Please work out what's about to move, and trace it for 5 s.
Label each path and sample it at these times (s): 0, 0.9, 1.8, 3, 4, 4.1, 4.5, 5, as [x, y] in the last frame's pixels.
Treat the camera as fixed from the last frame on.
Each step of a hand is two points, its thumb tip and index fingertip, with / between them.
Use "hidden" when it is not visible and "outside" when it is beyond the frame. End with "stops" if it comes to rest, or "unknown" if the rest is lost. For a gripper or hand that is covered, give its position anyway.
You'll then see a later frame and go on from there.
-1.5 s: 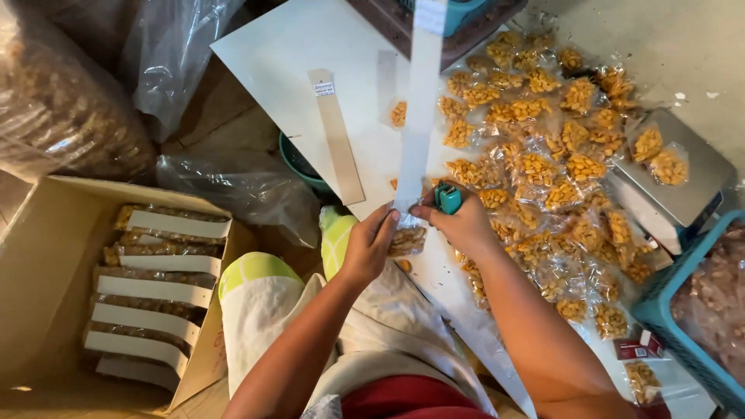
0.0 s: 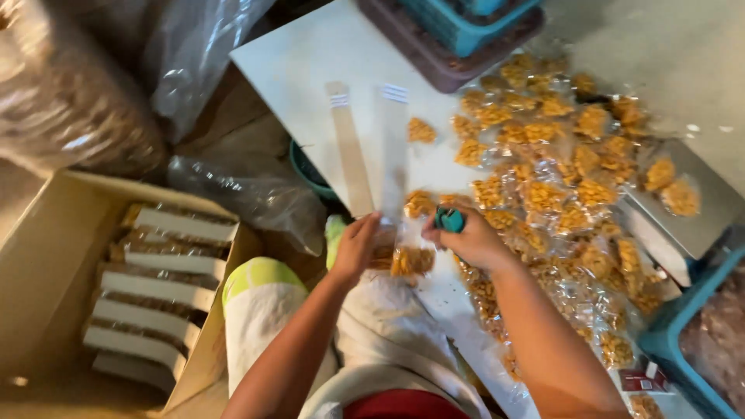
white cardboard strip with label: [392, 175] [426, 122] [357, 204] [409, 167] [373, 209] [376, 212] [392, 198] [417, 187]
teal stapler: [449, 220] [429, 196] [481, 207] [440, 209] [517, 186] [506, 191] [431, 222] [426, 212]
small packet of orange snacks: [412, 262] [403, 238] hidden hidden hidden hidden hidden hidden
small packet of orange snacks: hidden hidden [455, 225] [397, 257] hidden hidden hidden hidden
small packet of orange snacks: hidden hidden hidden hidden [492, 188] [489, 194] [392, 259] [405, 256]
left hand: [379, 212]/[382, 216] [390, 231]/[392, 200] [365, 238]/[357, 235] [389, 241]/[390, 221] [379, 244]/[378, 239] [380, 243]/[379, 236] [369, 229]/[388, 227] [393, 244]/[394, 218]
right hand: [427, 238]/[430, 228] [450, 149]/[433, 170] [468, 223]/[478, 215] [445, 174]/[440, 195] [501, 199]/[507, 193] [484, 204]/[489, 200] [406, 237]/[411, 230] [438, 164]/[429, 179]

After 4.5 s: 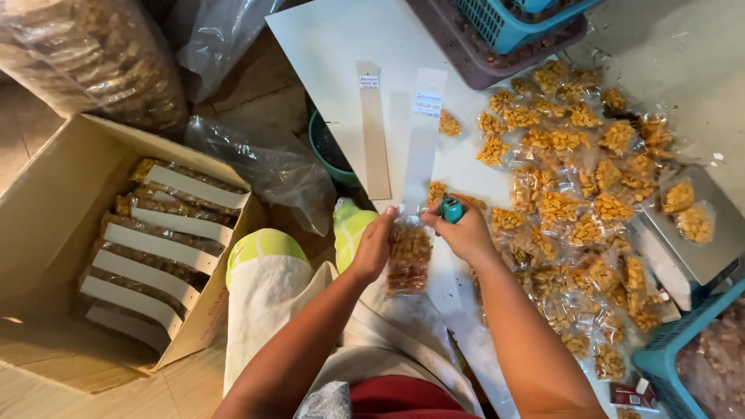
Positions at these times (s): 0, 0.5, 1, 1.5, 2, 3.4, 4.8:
white cardboard strip with label: [417, 180] [447, 172] [419, 215] [389, 197] [391, 206] [435, 187] [416, 218]
teal stapler: [452, 209] [449, 199] [477, 204] [494, 235] [425, 294] [445, 195] [455, 226]
small packet of orange snacks: [409, 241] [425, 239] hidden hidden hidden hidden hidden
small packet of orange snacks: hidden hidden [464, 201] [456, 238] [461, 226] hidden hidden
left hand: [391, 208]/[409, 210] [414, 225]/[418, 200] [409, 233]/[409, 221] [392, 208]/[387, 211] [393, 206]/[386, 204] [413, 221]/[419, 195] [405, 224]/[409, 217]
right hand: [424, 221]/[431, 216] [471, 151]/[456, 166] [463, 221]/[477, 207] [475, 245]/[475, 237] [426, 307]/[397, 278] [475, 148]/[454, 157] [428, 228]/[436, 235]

